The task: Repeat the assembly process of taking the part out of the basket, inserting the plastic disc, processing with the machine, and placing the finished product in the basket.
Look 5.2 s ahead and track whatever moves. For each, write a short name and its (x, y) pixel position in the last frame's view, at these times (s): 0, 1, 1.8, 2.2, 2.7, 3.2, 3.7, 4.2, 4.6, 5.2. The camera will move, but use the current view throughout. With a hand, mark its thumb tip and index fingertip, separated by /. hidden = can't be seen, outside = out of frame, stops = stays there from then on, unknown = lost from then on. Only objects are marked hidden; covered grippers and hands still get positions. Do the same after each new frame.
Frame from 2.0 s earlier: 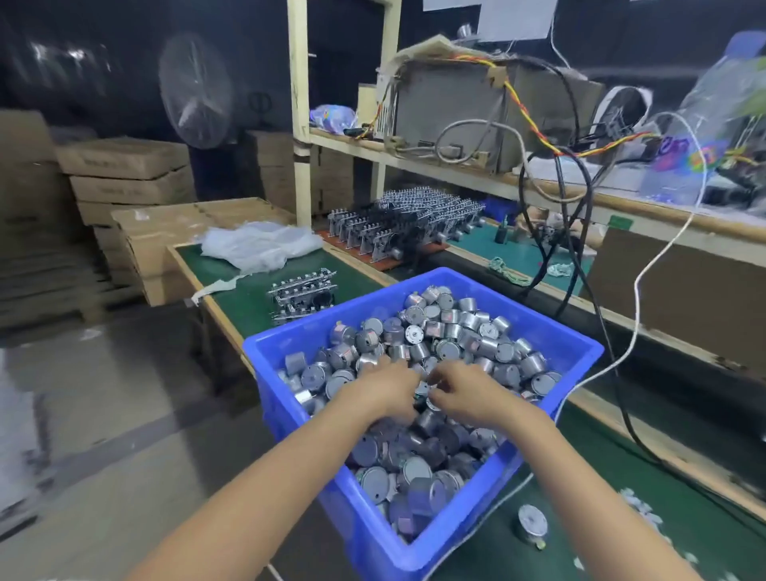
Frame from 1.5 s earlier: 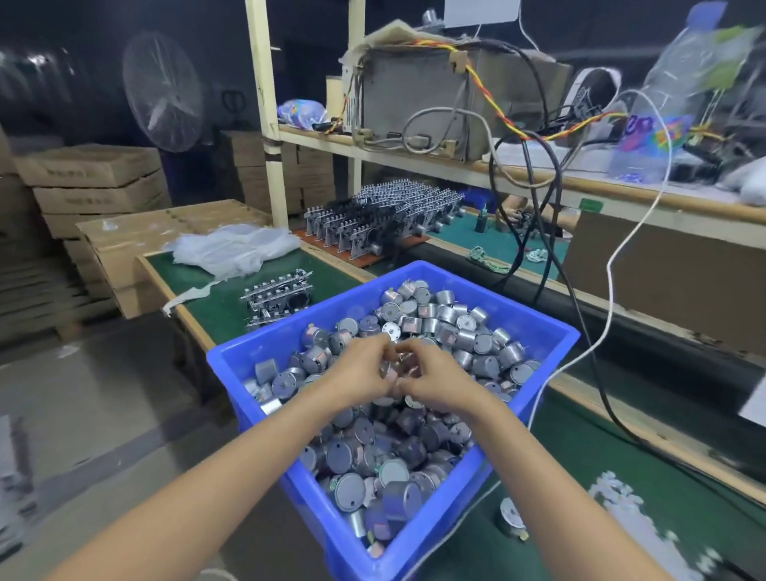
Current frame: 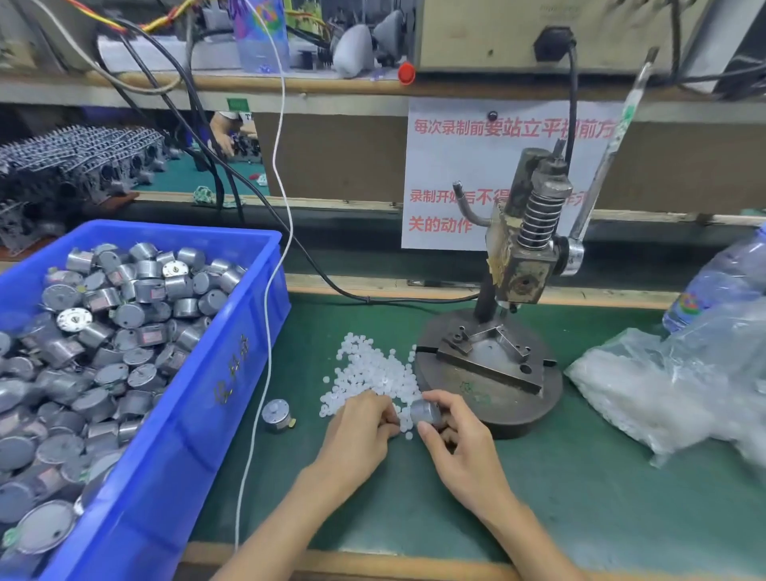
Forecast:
small silver cylindrical motor: (425, 413) (402, 426) (397, 425) (391, 422) (425, 395) (495, 344) stops
metal press lever: (614, 144) (614, 144) (614, 144) (614, 144) (614, 144) (614, 144) (607, 151) (680, 174) (708, 228) (608, 152)
left hand: (396, 416)/(396, 418) (393, 438)/(395, 430) (382, 440)/(389, 426) (389, 424)/(392, 418) (421, 413)/(422, 379) (511, 353)/(498, 327) (513, 351)/(493, 328) (514, 348)/(495, 326) (513, 348)/(496, 329) (510, 344)/(495, 323)
right hand: (419, 426)/(418, 400) (404, 427)/(397, 416) (397, 432)/(394, 415) (397, 437)/(390, 418) (420, 400)/(423, 385) (534, 390)/(537, 363) (623, 91)/(646, 70) (684, 134)/(682, 130) (691, 215)/(695, 200) (601, 138)/(597, 125)

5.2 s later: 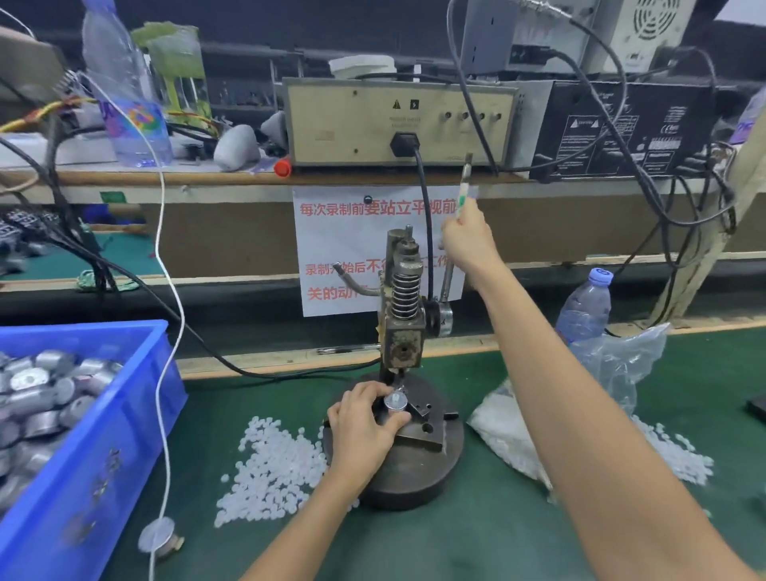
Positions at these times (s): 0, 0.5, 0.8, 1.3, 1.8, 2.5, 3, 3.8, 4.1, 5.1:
small silver cylindrical motor: (396, 403) (412, 454) (461, 515) outside hidden hidden hidden hidden hidden hidden
small silver cylindrical motor: hidden hidden hidden hidden hidden hidden hidden hidden outside (334, 499)
small white plastic disc: (396, 399) (412, 451) (463, 512) hidden hidden hidden hidden hidden hidden hidden
left hand: (409, 406)/(394, 387) (424, 467)/(415, 442) (464, 539)/(463, 501) outside outside outside (232, 453)/(233, 458) outside outside (277, 505)/(279, 505)
right hand: (450, 218)/(448, 207) (395, 467)/(399, 443) (439, 527)/(448, 510) outside outside (629, 550)/(624, 564) (239, 418)/(231, 438) outside outside (331, 484)/(335, 517)

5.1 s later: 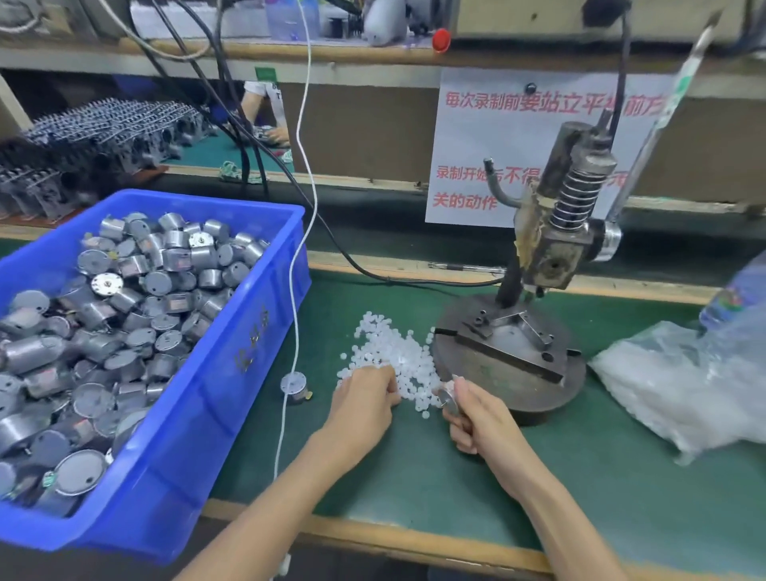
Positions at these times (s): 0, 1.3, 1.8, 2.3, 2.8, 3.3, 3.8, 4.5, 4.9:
small silver cylindrical motor: (448, 394) (421, 409) (421, 407) (420, 411) (410, 416) (485, 356) (515, 326) stops
metal press lever: (661, 120) (661, 120) (661, 120) (661, 120) (661, 120) (661, 120) (661, 120) (692, 130) (741, 207)
small white plastic disc: hidden hidden (410, 425) (410, 426) (448, 389) (483, 355) (517, 322) stops
left hand: (390, 387)/(391, 388) (411, 431)/(409, 401) (412, 425)/(408, 407) (406, 419)/(409, 412) (397, 425)/(410, 398) (494, 382)/(487, 344) (523, 333)/(517, 306) (535, 330)/(519, 307) (531, 329)/(512, 307)
right hand: (449, 380)/(445, 411) (414, 419)/(413, 406) (419, 411)/(417, 404) (414, 421)/(414, 406) (415, 427)/(404, 408) (495, 362)/(493, 359) (572, 360)/(561, 347) (686, 110)/(676, 110) (708, 198)/(700, 207)

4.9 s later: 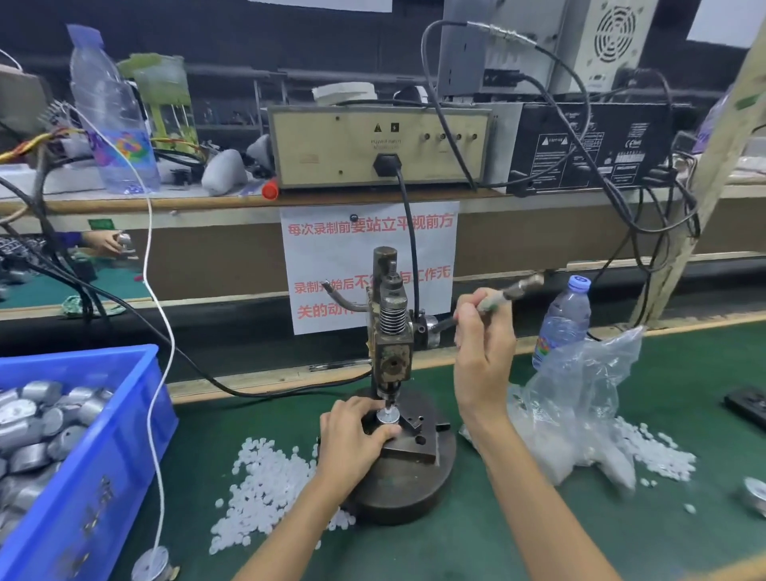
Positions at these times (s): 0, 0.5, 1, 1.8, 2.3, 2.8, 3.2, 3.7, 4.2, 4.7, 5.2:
small silver cylindrical motor: (388, 416) (388, 415) (486, 495) outside hidden hidden hidden hidden hidden hidden hidden
small silver cylindrical motor: hidden hidden hidden hidden hidden hidden hidden hidden outside (324, 507) (331, 531)
metal press lever: (485, 305) (457, 257) (440, 251) stops
small white plastic disc: (388, 413) (389, 411) (486, 491) hidden hidden hidden hidden hidden hidden hidden hidden
left hand: (400, 416)/(382, 398) (399, 415)/(383, 396) (487, 513)/(484, 487) outside outside (205, 457)/(210, 430) outside outside outside (264, 544)/(255, 533) (293, 553)/(297, 559)
right hand: (465, 302)/(462, 309) (444, 263)/(443, 241) (469, 498)/(467, 490) outside (676, 562)/(662, 570) (219, 420)/(214, 440) outside outside outside (321, 503)/(309, 497) (332, 530)/(322, 511)

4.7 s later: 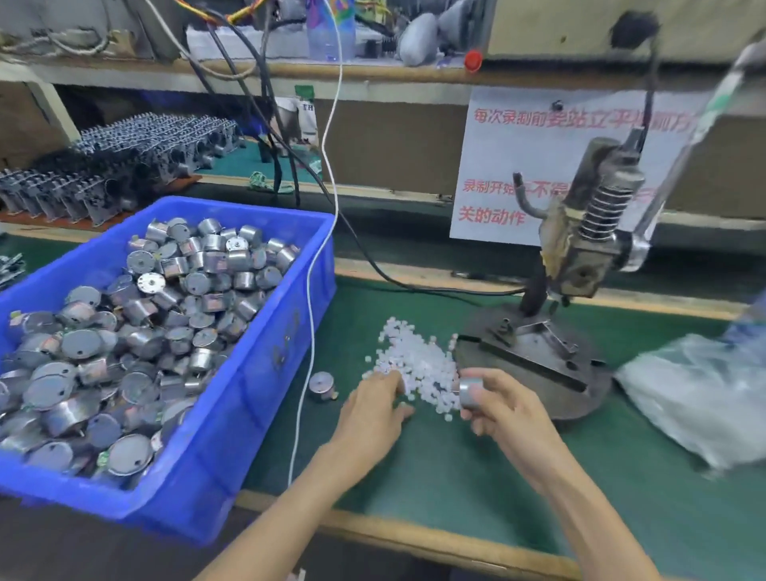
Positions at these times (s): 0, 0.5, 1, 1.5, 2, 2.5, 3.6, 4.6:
small silver cylindrical motor: (469, 391) (470, 412) (438, 415) (437, 413) (430, 414) (533, 360) (542, 333) (550, 348)
metal press lever: (694, 138) (694, 138) (694, 138) (694, 138) (694, 138) (694, 138) (763, 205) (697, 138)
small white plastic disc: hidden hidden hidden hidden hidden (534, 356) (542, 330) (551, 346)
left hand: (407, 401)/(400, 391) (430, 417)/(432, 423) (409, 416)/(426, 401) (413, 420)/(430, 397) (413, 423)/(431, 403) (543, 376)/(540, 347) (559, 338)/(540, 314) (562, 358)/(547, 332)
right hand: (467, 386)/(456, 378) (471, 411)/(464, 394) (438, 419)/(435, 406) (435, 417)/(434, 406) (430, 427)/(426, 411) (552, 357)/(535, 366) (728, 188)/(726, 208) (620, 344)/(627, 329)

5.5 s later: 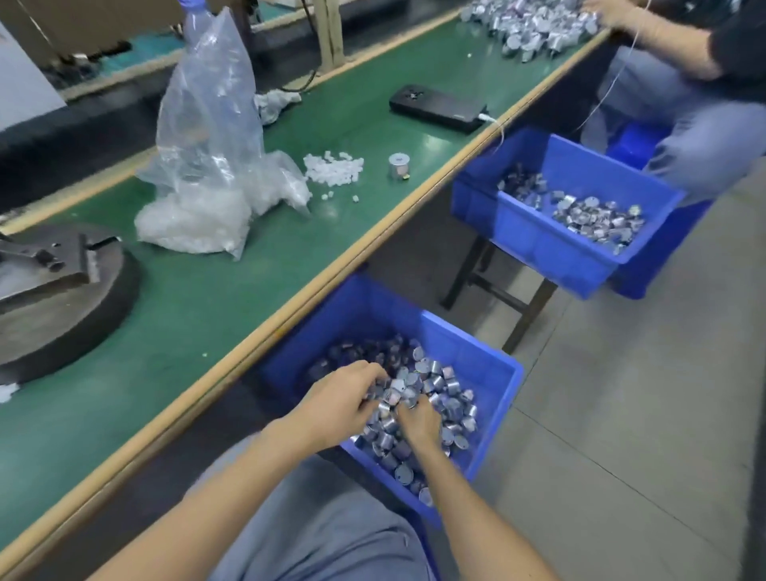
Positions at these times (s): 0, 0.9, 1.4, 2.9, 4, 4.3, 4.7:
left hand: (374, 394)/(387, 376) outside unknown
right hand: (402, 403)/(411, 403) outside unknown

